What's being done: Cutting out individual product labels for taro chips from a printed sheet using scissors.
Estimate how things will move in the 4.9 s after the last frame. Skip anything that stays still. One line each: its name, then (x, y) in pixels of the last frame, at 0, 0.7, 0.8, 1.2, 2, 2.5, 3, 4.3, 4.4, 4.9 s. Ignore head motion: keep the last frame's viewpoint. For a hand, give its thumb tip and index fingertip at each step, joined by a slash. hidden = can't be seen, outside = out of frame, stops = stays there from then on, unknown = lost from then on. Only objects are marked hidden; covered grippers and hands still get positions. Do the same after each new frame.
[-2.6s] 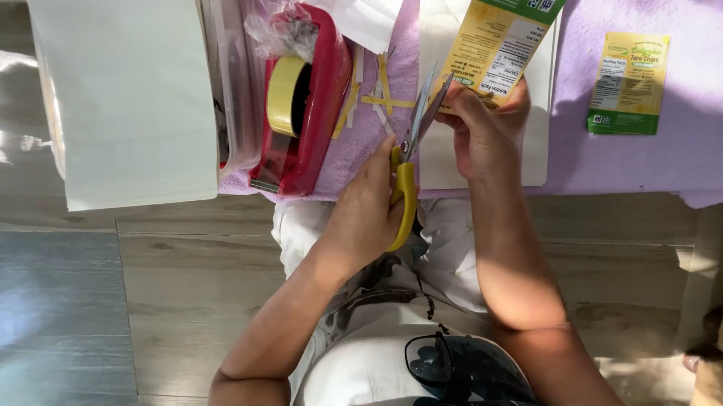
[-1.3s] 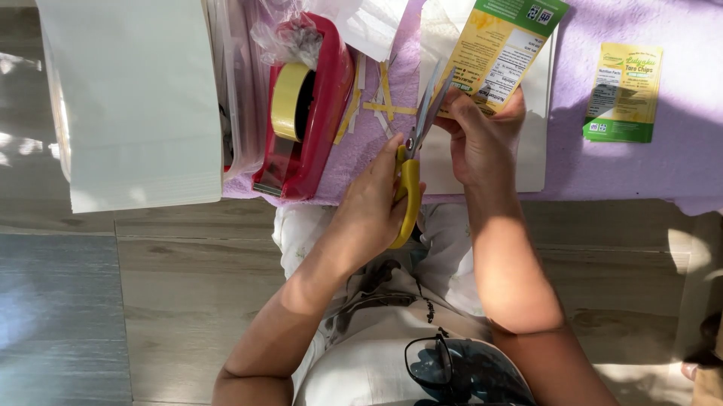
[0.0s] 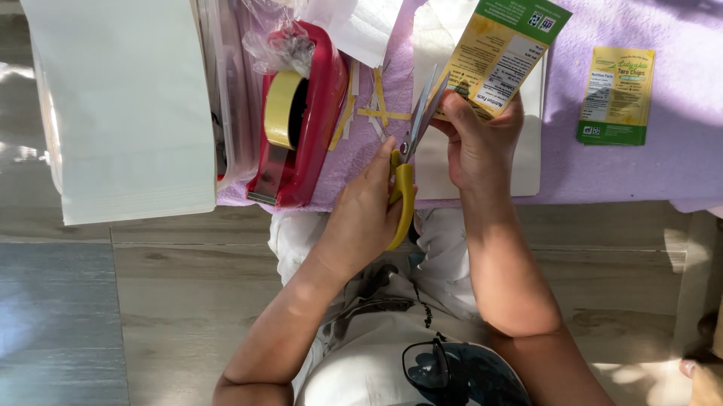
yellow-handled scissors: (404, 156) (406, 155) (405, 155) (406, 155) (408, 150) (409, 146) (403, 161) (407, 132) stops
yellow and green taro chips label: (502, 56) (505, 56) (505, 56) (505, 56) (493, 55) (490, 55) (507, 56) (479, 63) stops
left hand: (412, 189)/(393, 136) (413, 190)/(394, 140) (413, 191)/(394, 139) (409, 191)/(395, 139) (416, 186)/(399, 140) (416, 184)/(403, 138) (409, 195)/(392, 146) (418, 173)/(400, 120) (415, 171)/(397, 118) (417, 171)/(402, 122)
right hand: (442, 94)/(477, 68) (442, 89)/(478, 69) (443, 89)/(479, 69) (448, 93)/(476, 61) (430, 93)/(465, 73) (427, 97)/(461, 74) (451, 87)/(480, 65) (417, 103)/(454, 72) stops

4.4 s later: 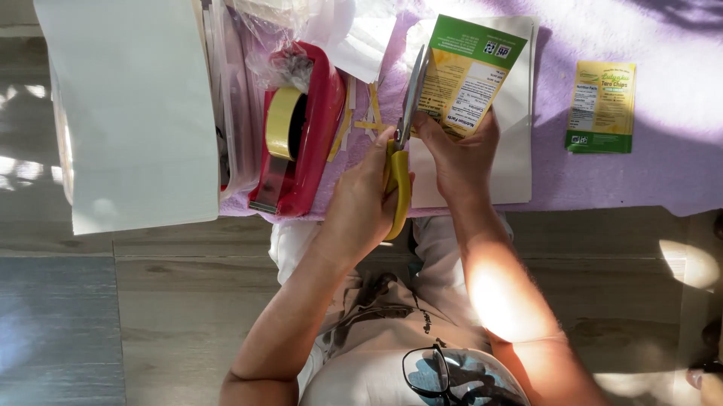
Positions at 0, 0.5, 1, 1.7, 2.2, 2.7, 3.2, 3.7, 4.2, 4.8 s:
yellow-handled scissors: (400, 142) (402, 144) (398, 137) (393, 130) (384, 127) (384, 86) (387, 99) (415, 139) (418, 133) (418, 134)
yellow and green taro chips label: (467, 77) (466, 77) (456, 81) (446, 86) (453, 84) (468, 124) (511, 68) (518, 44) (517, 51) (516, 53)
left hand: (408, 179)/(390, 130) (410, 179)/(395, 133) (408, 175)/(389, 127) (408, 167)/(387, 119) (411, 169)/(395, 126) (410, 130)/(395, 89) (419, 134)/(404, 110) (430, 173)/(415, 123) (425, 167)/(416, 118) (424, 168)/(418, 119)
right hand: (411, 115)/(442, 88) (411, 116)/(443, 90) (402, 119)/(430, 95) (396, 125)/(424, 97) (408, 124)/(434, 101) (497, 151)/(509, 124) (452, 92)/(459, 83) (453, 69)/(453, 73) stops

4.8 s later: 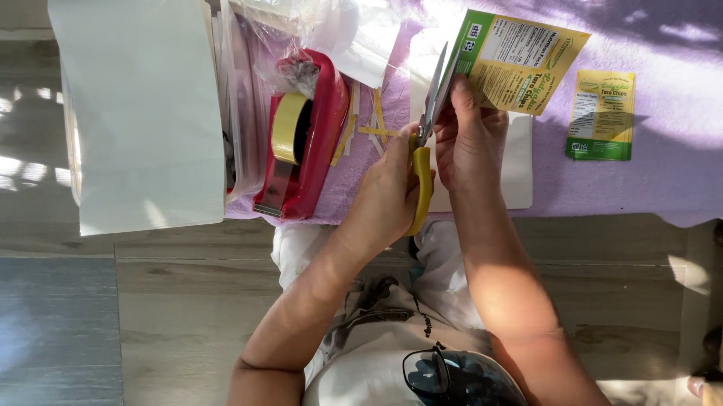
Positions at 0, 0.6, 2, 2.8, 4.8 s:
yellow-handled scissors: (423, 139) (422, 139) (415, 132) (392, 129) (373, 128)
yellow and green taro chips label: (519, 61) (519, 61) (499, 72) (497, 78) (682, 98)
yellow and green taro chips label: (601, 115) (601, 115) (601, 115) (601, 115) (617, 104)
left hand: (428, 173)/(423, 124) (431, 173)/(421, 131) (420, 175)/(406, 127) (411, 166)/(385, 129) unknown
right hand: (458, 80)/(458, 75) (454, 79)/(456, 79) (430, 88)/(441, 85) (435, 86)/(433, 94) (605, 132)/(635, 117)

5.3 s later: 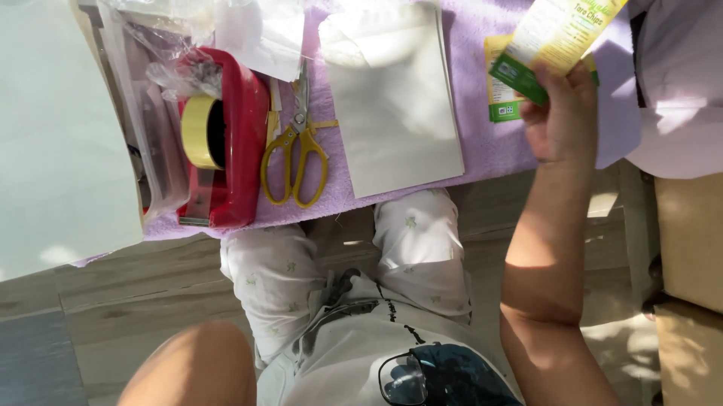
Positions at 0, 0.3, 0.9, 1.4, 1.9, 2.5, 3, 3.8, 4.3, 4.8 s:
yellow-handled scissors: (299, 127) (299, 127) (304, 131) (315, 138) (324, 160) (349, 160) (348, 156) (348, 155) (349, 156) (345, 148)
yellow and green taro chips label: (558, 36) (482, 39) (415, 77) (424, 77) (422, 74) (409, 82) (411, 81) (416, 81) (417, 80) (404, 86)
right hand: (534, 66)/(545, 51) (457, 61)/(456, 56) (391, 76)/(391, 82) (395, 78)/(404, 75) (387, 84)/(404, 75) (371, 95)/(383, 89) (371, 94)/(384, 88) (373, 95)/(387, 87) (375, 94)/(386, 89) (363, 103)/(378, 90)

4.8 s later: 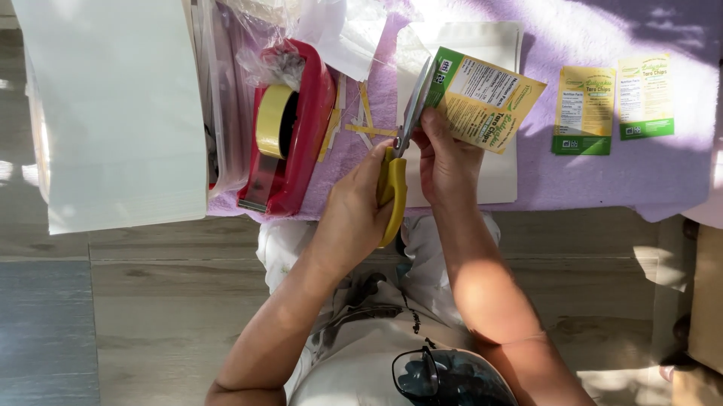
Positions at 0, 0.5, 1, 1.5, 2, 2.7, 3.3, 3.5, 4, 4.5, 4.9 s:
yellow-handled scissors: (399, 150) (400, 149) (399, 141) (384, 132) (378, 133) (379, 132) (388, 95) (395, 96) (380, 102) (401, 157) (416, 154)
yellow and green taro chips label: (480, 98) (482, 97) (474, 101) (481, 89) (519, 40) (490, 48) (459, 155) (462, 166) (468, 83) (501, 59) (518, 65)
left hand: (401, 194)/(392, 139) (401, 189)/(391, 138) (407, 177)/(393, 131) (402, 174)/(380, 135) (394, 166)/(382, 137) (394, 167)/(376, 135) (409, 141)/(387, 94) (417, 144)/(401, 103) (419, 141)/(392, 98) (406, 204)/(393, 142) (412, 200)/(410, 136)
right hand: (427, 109)/(443, 97) (429, 111)/(447, 96) (419, 112)/(435, 96) (434, 100)/(438, 96) (475, 80)/(471, 54) (489, 100)/(481, 93) (493, 168)/(505, 181) (503, 168)/(527, 177) (429, 131)/(437, 111) (460, 82)/(466, 76) (472, 86)/(475, 82)

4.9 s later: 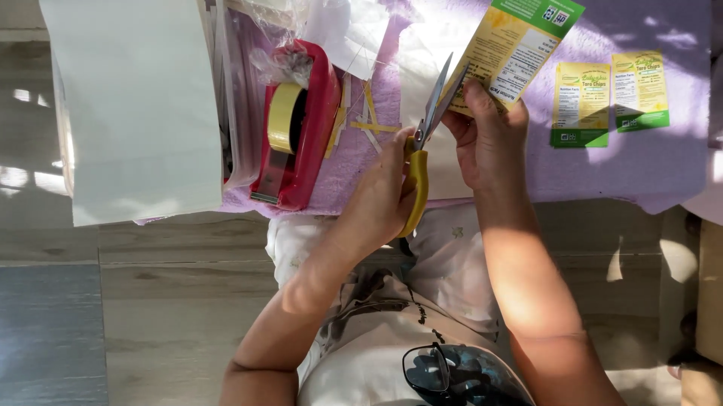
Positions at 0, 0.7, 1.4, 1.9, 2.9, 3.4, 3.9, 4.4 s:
yellow-handled scissors: (419, 144) (422, 145) (419, 144) (419, 144) (410, 139) stops
yellow and green taro chips label: (514, 56) (515, 58) (512, 55) (509, 56) (484, 68) (486, 66) (486, 65) (472, 73)
left hand: (417, 189)/(414, 127) (419, 192)/(418, 130) (409, 193)/(414, 133) (409, 196)/(413, 138) (402, 190)/(404, 129) (402, 188)/(404, 128) (402, 190)/(407, 132) (410, 186)/(400, 132)
right hand: (472, 77)/(475, 75) (475, 81)/(478, 79) (467, 82)/(476, 76) (470, 81)/(476, 73) (444, 98)/(452, 86) (446, 97)/(452, 87) (445, 100)/(454, 82) (431, 104)/(438, 96)

